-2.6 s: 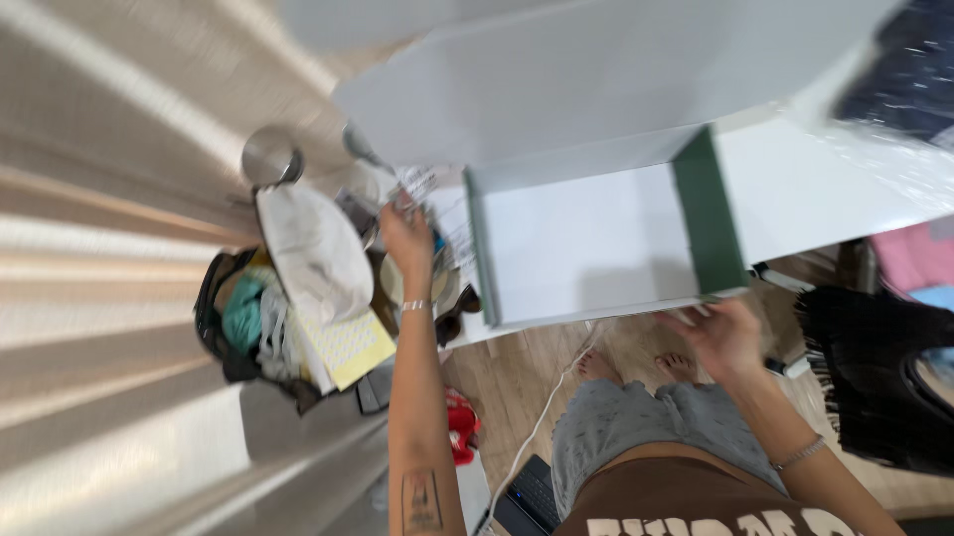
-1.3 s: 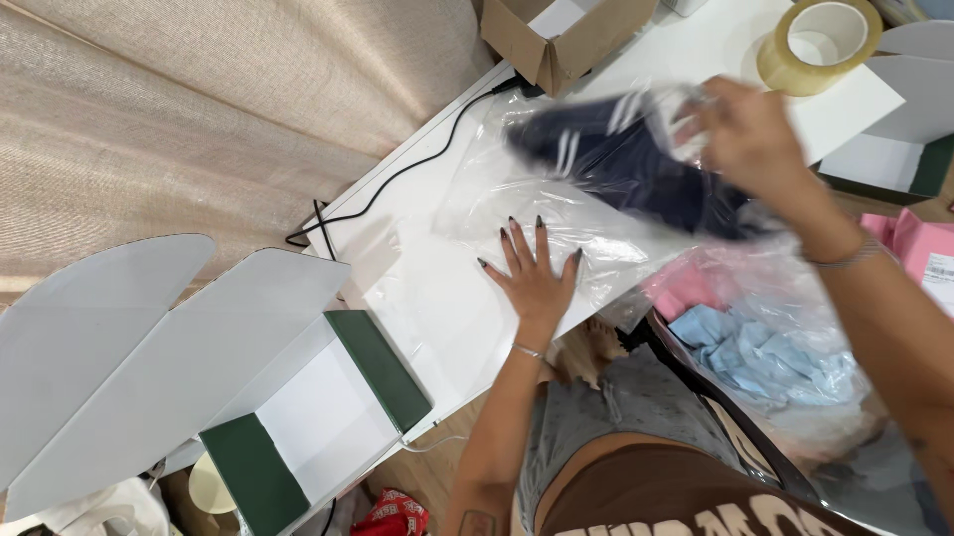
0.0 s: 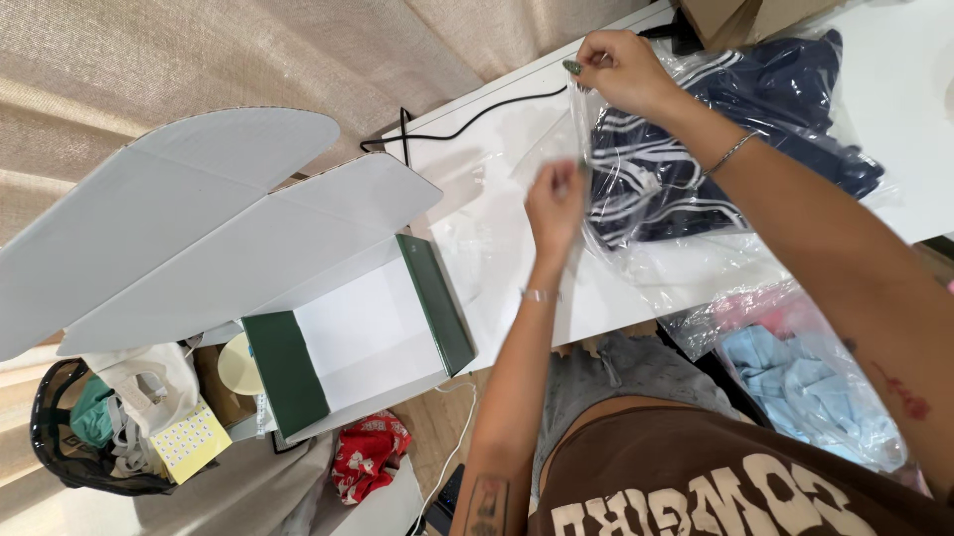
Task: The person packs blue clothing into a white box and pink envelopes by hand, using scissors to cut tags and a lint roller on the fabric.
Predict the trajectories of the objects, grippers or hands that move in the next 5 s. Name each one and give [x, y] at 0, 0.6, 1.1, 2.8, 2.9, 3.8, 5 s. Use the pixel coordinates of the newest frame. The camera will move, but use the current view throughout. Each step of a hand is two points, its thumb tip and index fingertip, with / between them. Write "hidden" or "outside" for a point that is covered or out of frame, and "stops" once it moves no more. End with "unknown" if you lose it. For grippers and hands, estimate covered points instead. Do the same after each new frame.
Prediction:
navy tank top with white striped trim: [715, 141] [720, 145] [742, 164] [646, 205] [665, 192] [644, 199] [640, 201]
clear plastic garment bag: [723, 156] [727, 160] [763, 175] [890, 332] [890, 332] hidden hidden
left hand: [579, 168]/[572, 166] [549, 273]/[543, 263] [640, 223]/[660, 169] [541, 252]/[549, 208] [555, 249]/[571, 195] [544, 296]/[510, 282] [521, 149]/[532, 119]
right hand: [575, 75]/[586, 73] [596, 199]/[604, 144] [680, 222]/[669, 166] unknown

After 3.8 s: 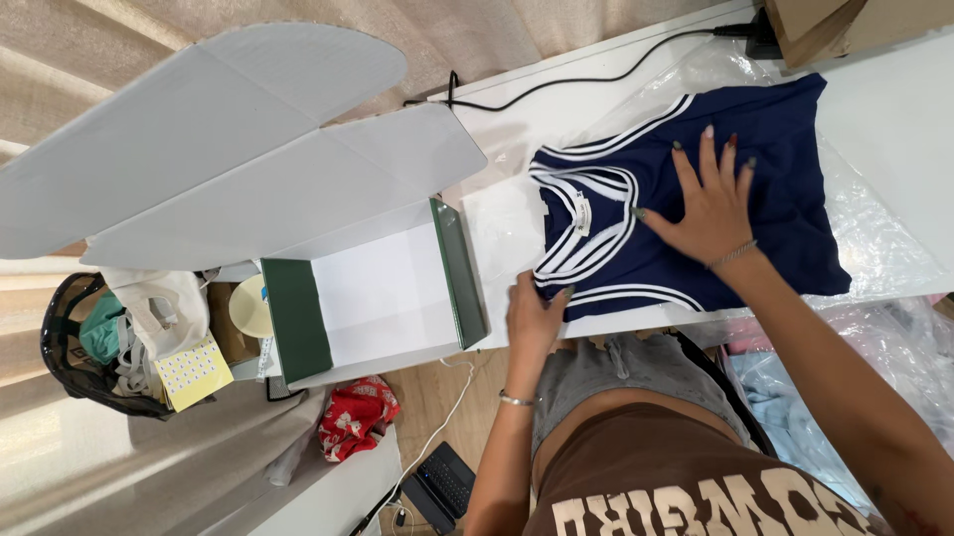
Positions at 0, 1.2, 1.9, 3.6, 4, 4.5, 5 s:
green and white cardboard mailer box: [335, 246] [335, 246] [335, 246] hidden [349, 275] [347, 261] [347, 261]
navy tank top with white striped trim: [686, 201] [683, 202] [671, 217] [671, 217] [671, 217] [676, 207] [686, 197]
thread snips with pink and blue handles: hidden hidden hidden hidden [169, 332] [471, 290] [539, 185]
left hand: [566, 283]/[533, 264] [570, 128]/[587, 98] [444, 280]/[410, 264] [372, 213]/[369, 204] [189, 324]/[180, 326] [483, 300]/[495, 296] [559, 184]/[545, 182]
right hand: [636, 218]/[671, 148] [577, 311]/[567, 294] [524, 266]/[519, 225] unknown

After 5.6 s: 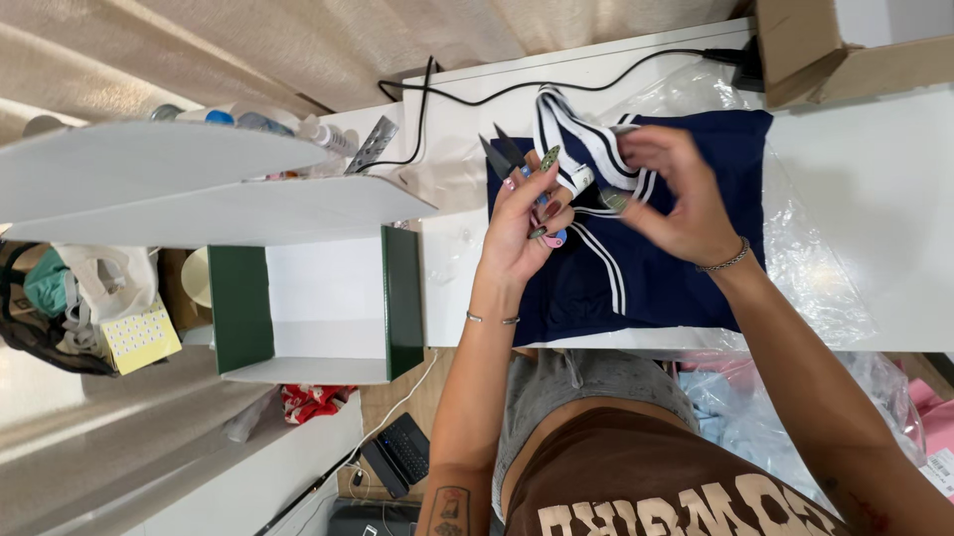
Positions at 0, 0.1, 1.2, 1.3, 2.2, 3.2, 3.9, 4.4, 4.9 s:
navy tank top with white striped trim: [648, 208] [649, 201] [702, 188] [701, 181] [716, 173] [656, 191] [638, 181] stops
thread snips with pink and blue handles: [514, 171] [525, 165] [533, 159] [554, 183] [549, 213] [555, 213] [610, 211] stops
left hand: [551, 168]/[537, 176] [555, 161]/[543, 167] [562, 148]/[564, 155] [590, 172]/[582, 187] [598, 211]/[608, 216] [585, 237]/[542, 185] [617, 241]/[589, 199] [617, 240]/[591, 198] [610, 242]/[582, 200]
right hand: [613, 194]/[632, 138] [612, 207]/[633, 142] [750, 146]/[726, 118] [757, 139]/[739, 106] [804, 76]/[800, 7] [675, 162]/[667, 131] [665, 180]/[662, 139] stops

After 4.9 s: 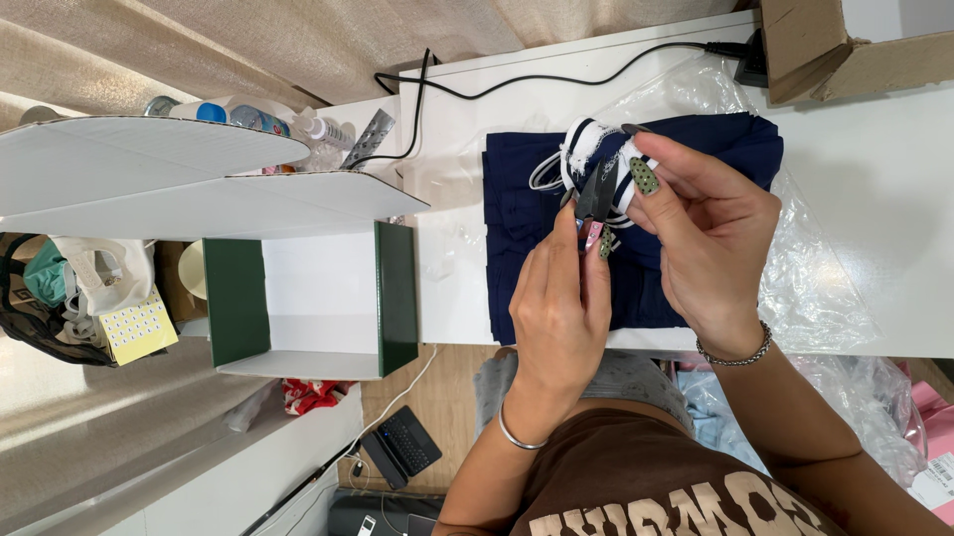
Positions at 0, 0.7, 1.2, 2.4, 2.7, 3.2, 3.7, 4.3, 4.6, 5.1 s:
thread snips with pink and blue handles: [592, 211] [580, 220] [580, 216] [573, 226] [578, 217] [575, 214] [519, 229] [534, 217] [524, 212] [552, 223]
left hand: [596, 244]/[566, 201] [581, 256]/[556, 207] [582, 250]/[566, 203] [580, 259]/[557, 208] [577, 243]/[553, 203] [571, 235]/[551, 199] [538, 249]/[503, 207] [577, 223]/[578, 202] [572, 216]/[574, 202] [583, 217]/[567, 181]
right hand: [645, 178]/[646, 139] [633, 181]/[649, 135] [632, 181]/[644, 141] [637, 176]/[651, 131] [642, 174]/[646, 132] [638, 177]/[643, 135] [642, 181]/[648, 137] [640, 157]/[627, 108] [613, 209]/[603, 134] [595, 202]/[595, 178]

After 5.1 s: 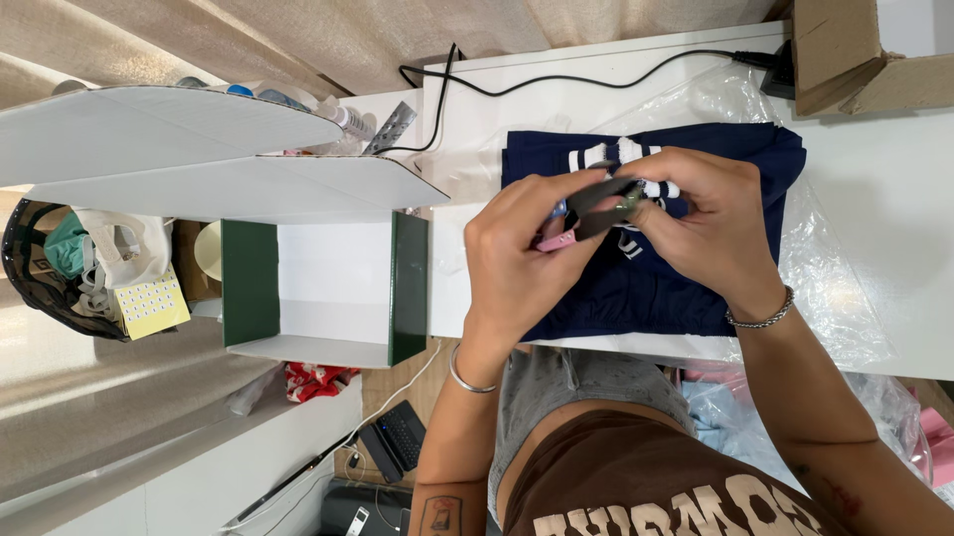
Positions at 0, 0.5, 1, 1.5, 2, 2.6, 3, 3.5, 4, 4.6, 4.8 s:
thread snips with pink and blue handles: [575, 219] [545, 176] [575, 215] [578, 213] [563, 214] [556, 217] [576, 216] [573, 217] [548, 213] [539, 190] [538, 222]
left hand: [607, 215]/[593, 177] [568, 214]/[538, 169] [571, 235]/[564, 194] [569, 230]/[557, 181] [562, 237]/[549, 179] [560, 237]/[548, 182] [563, 235]/[563, 197] [561, 236]/[560, 194] [548, 231]/[541, 191] [598, 196]/[601, 188] [591, 228]/[597, 224]
right hand: [617, 201]/[619, 177] [620, 201]/[626, 179] [622, 198]/[633, 177] [621, 197]/[632, 176] [620, 207]/[624, 181] [621, 209]/[620, 183] [616, 212]/[609, 189] [614, 212]/[607, 189] [614, 217]/[604, 188] [611, 240]/[698, 105] [648, 205]/[722, 89]

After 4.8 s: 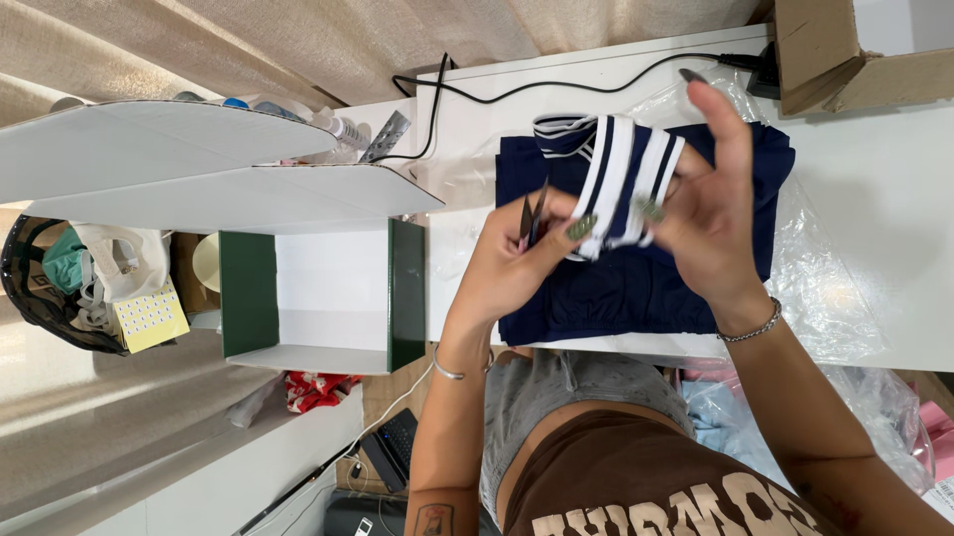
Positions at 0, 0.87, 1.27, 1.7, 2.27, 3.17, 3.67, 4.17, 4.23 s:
thread snips with pink and blue handles: [531, 226] [531, 171] [512, 155] [502, 156] [519, 154] [596, 169] [603, 162] stops
left hand: [583, 231]/[589, 227] [581, 167]/[593, 163] [572, 148]/[583, 135] [553, 153]/[562, 158] [572, 150]/[574, 174] [587, 190]/[580, 131] [584, 179]/[586, 127] [574, 180]/[575, 129] [575, 179]/[576, 128]
right hand: [637, 207]/[704, 93] [640, 256]/[684, 168] [640, 267]/[668, 200] [636, 173]/[636, 101] [676, 168]/[659, 162] [650, 165]/[649, 106] [650, 164]/[654, 103] [639, 166]/[654, 106] [639, 168]/[653, 108]

